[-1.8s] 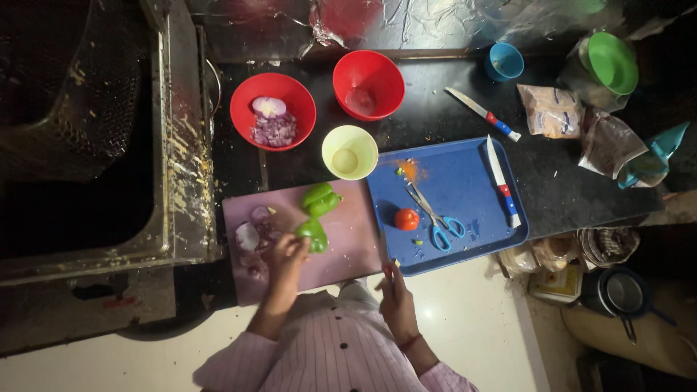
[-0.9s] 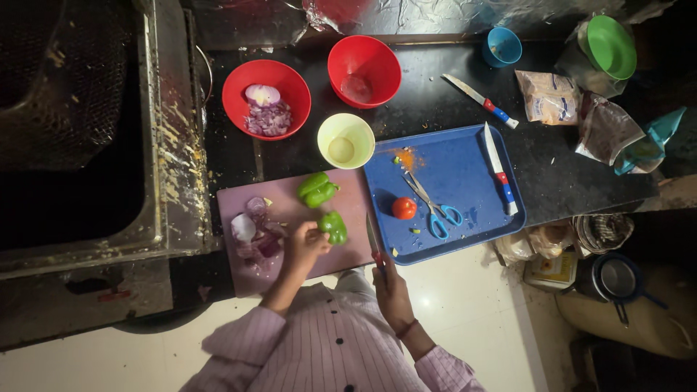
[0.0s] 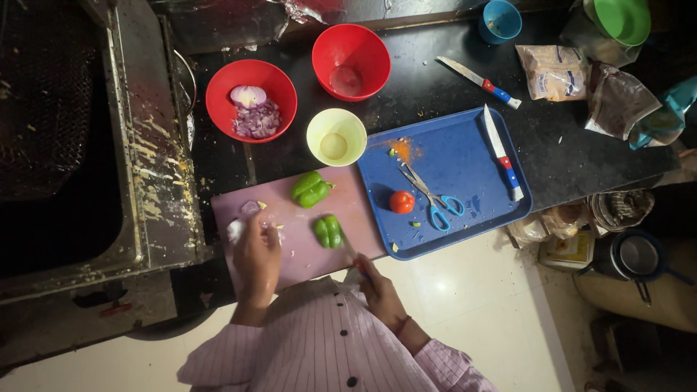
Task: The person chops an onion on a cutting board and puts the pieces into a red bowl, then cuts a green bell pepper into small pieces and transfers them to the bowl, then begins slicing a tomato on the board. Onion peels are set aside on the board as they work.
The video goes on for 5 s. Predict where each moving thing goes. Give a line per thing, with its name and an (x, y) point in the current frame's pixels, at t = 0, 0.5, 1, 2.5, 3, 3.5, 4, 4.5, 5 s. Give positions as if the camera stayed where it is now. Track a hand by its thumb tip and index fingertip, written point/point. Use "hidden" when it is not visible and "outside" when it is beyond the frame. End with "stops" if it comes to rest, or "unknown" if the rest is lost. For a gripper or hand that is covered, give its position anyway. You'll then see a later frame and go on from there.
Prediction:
small kitchen knife with dark handle: (351, 252) (359, 244) (347, 237) (345, 254) (341, 242) (344, 255) (342, 241) (339, 237) (344, 256)
left hand: (269, 229)/(259, 209) (335, 245)/(332, 217) (334, 239)/(335, 212) (333, 241)/(332, 212) (326, 239)/(329, 213) (332, 244)/(327, 214) (330, 241)/(329, 212) (322, 236)/(329, 212) (329, 247)/(324, 219)
right hand: (363, 282)/(361, 257) (362, 275)/(365, 246) (355, 264)/(354, 240) (354, 285)/(353, 260) (345, 261)/(346, 235) (353, 291)/(353, 265) (348, 265)/(347, 239) (342, 259)/(342, 236) (353, 288)/(351, 262)

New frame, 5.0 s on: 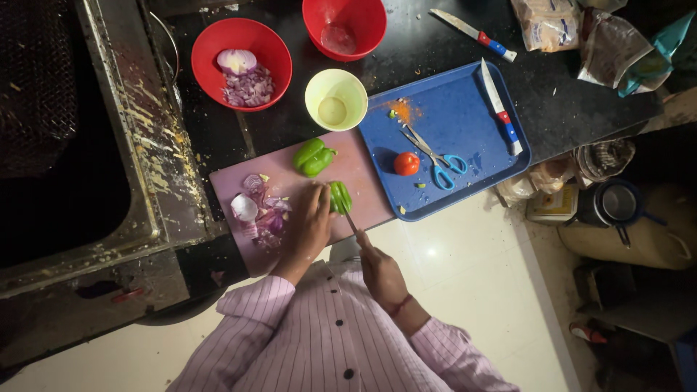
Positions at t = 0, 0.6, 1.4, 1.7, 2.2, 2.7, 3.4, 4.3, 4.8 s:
small kitchen knife with dark handle: (352, 223) (348, 223) (345, 220) (350, 223) (342, 214) (345, 223) (338, 217) (367, 223) (367, 213)
left hand: (336, 216)/(328, 188) (336, 209)/(327, 184) (335, 210)/(328, 189) (324, 204)/(329, 194) (321, 205)/(327, 195) (321, 208)/(328, 196) (326, 207)/(324, 196) (330, 214)/(350, 192) (341, 224)/(357, 196)
right hand: (363, 254)/(360, 228) (357, 245)/(351, 220) (357, 242)/(353, 220) (364, 255)/(360, 229) (351, 238)/(348, 213) (358, 250)/(354, 226) (347, 244)/(341, 213) (380, 255)/(376, 232) (375, 237)/(374, 215)

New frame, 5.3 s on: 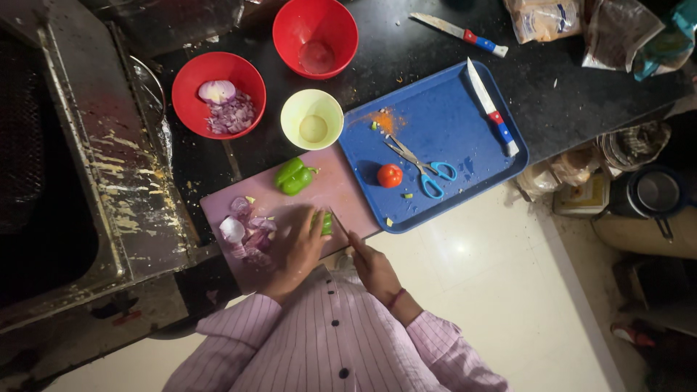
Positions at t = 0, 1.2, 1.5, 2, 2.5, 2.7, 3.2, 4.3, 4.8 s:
small kitchen knife with dark handle: (343, 230) (339, 244) (338, 231) (334, 241) (330, 242) (334, 237) (339, 236) (333, 242) (326, 246)
right hand: (355, 255)/(352, 231) (349, 273)/(344, 242) (344, 262)/(344, 234) (345, 270)/(339, 240) (339, 273)/(338, 245) (343, 271)/(344, 244) (352, 274)/(349, 246) (346, 273)/(339, 243) (336, 274)/(333, 248)

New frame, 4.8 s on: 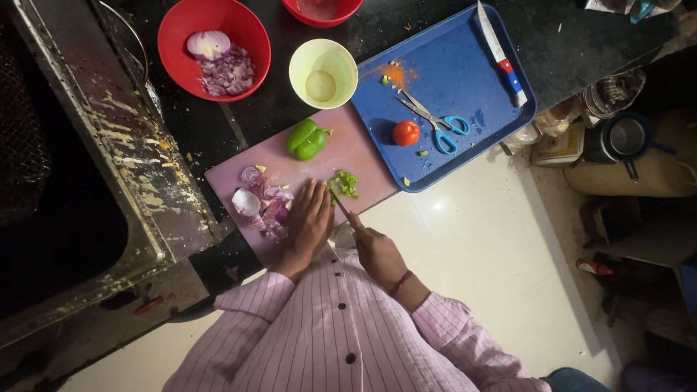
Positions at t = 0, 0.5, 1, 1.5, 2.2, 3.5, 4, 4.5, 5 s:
small kitchen knife with dark handle: (344, 211) (353, 196) (343, 207) (345, 202) (333, 200) (335, 201) (330, 212) (339, 201) (336, 212)
left hand: (331, 206)/(326, 186) (330, 206)/(328, 186) (330, 207)/(328, 190) (333, 205)/(327, 187) (325, 210)/(324, 191) (323, 207)/(318, 188) (314, 211)/(316, 194) (321, 210)/(320, 197) (323, 209)/(317, 200)
right hand: (356, 238)/(351, 213) (364, 222)/(358, 196) (356, 234)/(350, 208) (358, 228)/(352, 205) (346, 229)/(340, 201) (351, 231)/(345, 205) (340, 234)/(335, 210) (351, 224)/(347, 204) (355, 234)/(345, 213)

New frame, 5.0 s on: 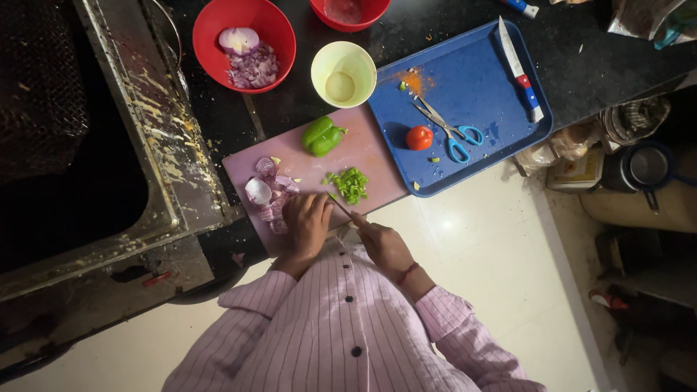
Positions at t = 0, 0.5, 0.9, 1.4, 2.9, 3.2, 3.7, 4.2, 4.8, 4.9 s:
small kitchen knife with dark handle: (344, 210) (340, 199) (364, 191) (363, 210) (356, 189) (354, 186) (353, 181) (346, 173) (342, 167) (342, 166)
green bell pepper half without stem: (348, 185) (349, 185) (357, 180) (368, 172) stops
green bell pepper half with stem: (322, 136) (322, 136) (322, 136) (322, 136) (323, 170) (330, 174) (331, 169) stops
left hand: (332, 206)/(327, 196) (332, 201)/(330, 197) (338, 185)/(335, 177) (321, 202)/(316, 174) (339, 181)/(313, 150) (331, 189)/(314, 153) (330, 185)/(321, 157) (328, 186)/(321, 156) stops
right hand: (361, 233)/(353, 211) (354, 219)/(344, 196) (384, 205)/(372, 192) (380, 221)/(372, 209) (373, 218)/(368, 195) (363, 211)/(358, 184) (365, 209)/(358, 179) (360, 199)/(353, 177) (355, 192)/(346, 171) (356, 192)/(348, 170)

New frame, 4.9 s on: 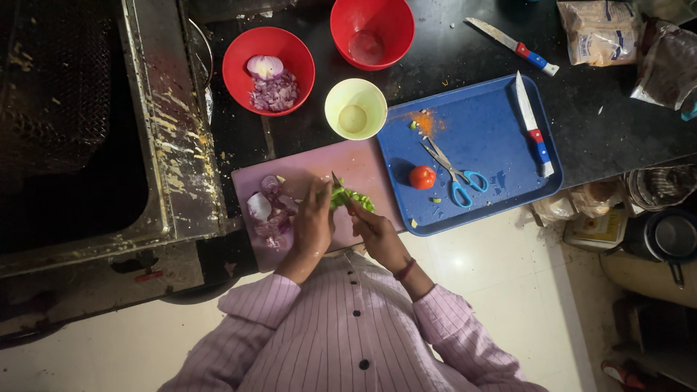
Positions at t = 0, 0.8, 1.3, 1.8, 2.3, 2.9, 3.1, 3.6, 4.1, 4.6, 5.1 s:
small kitchen knife with dark handle: (343, 194) (346, 209) (343, 213) (338, 217) (344, 221) (370, 215) (367, 214) (344, 224) (347, 222) (347, 224) (352, 218)
green bell pepper half with stem: (337, 194) (337, 194) (335, 196) (336, 198) (297, 168) (299, 161) stops
cut wedge of green bell pepper: hidden hidden hidden hidden (343, 196) (350, 197) (340, 199) (334, 213) (334, 214) (326, 216) (334, 212)
left hand: (325, 208)/(328, 180) (330, 210)/(330, 183) (329, 210)/(327, 182) (331, 215)/(326, 187) (297, 187)/(292, 154) (344, 195)/(342, 187) (330, 201)/(327, 201) (327, 215)/(327, 206) (327, 215)/(328, 213) (269, 189)/(267, 182) (333, 225)/(324, 211)
right hand: (353, 221)/(349, 198) (350, 226)/(347, 201) (345, 226)/(345, 205) (343, 225)/(343, 213) (359, 246)/(356, 231) (379, 244)/(381, 224) (376, 243)/(377, 223) (362, 254)/(354, 229) (360, 244)/(353, 224) (362, 249)/(356, 227) (368, 246)/(361, 227)

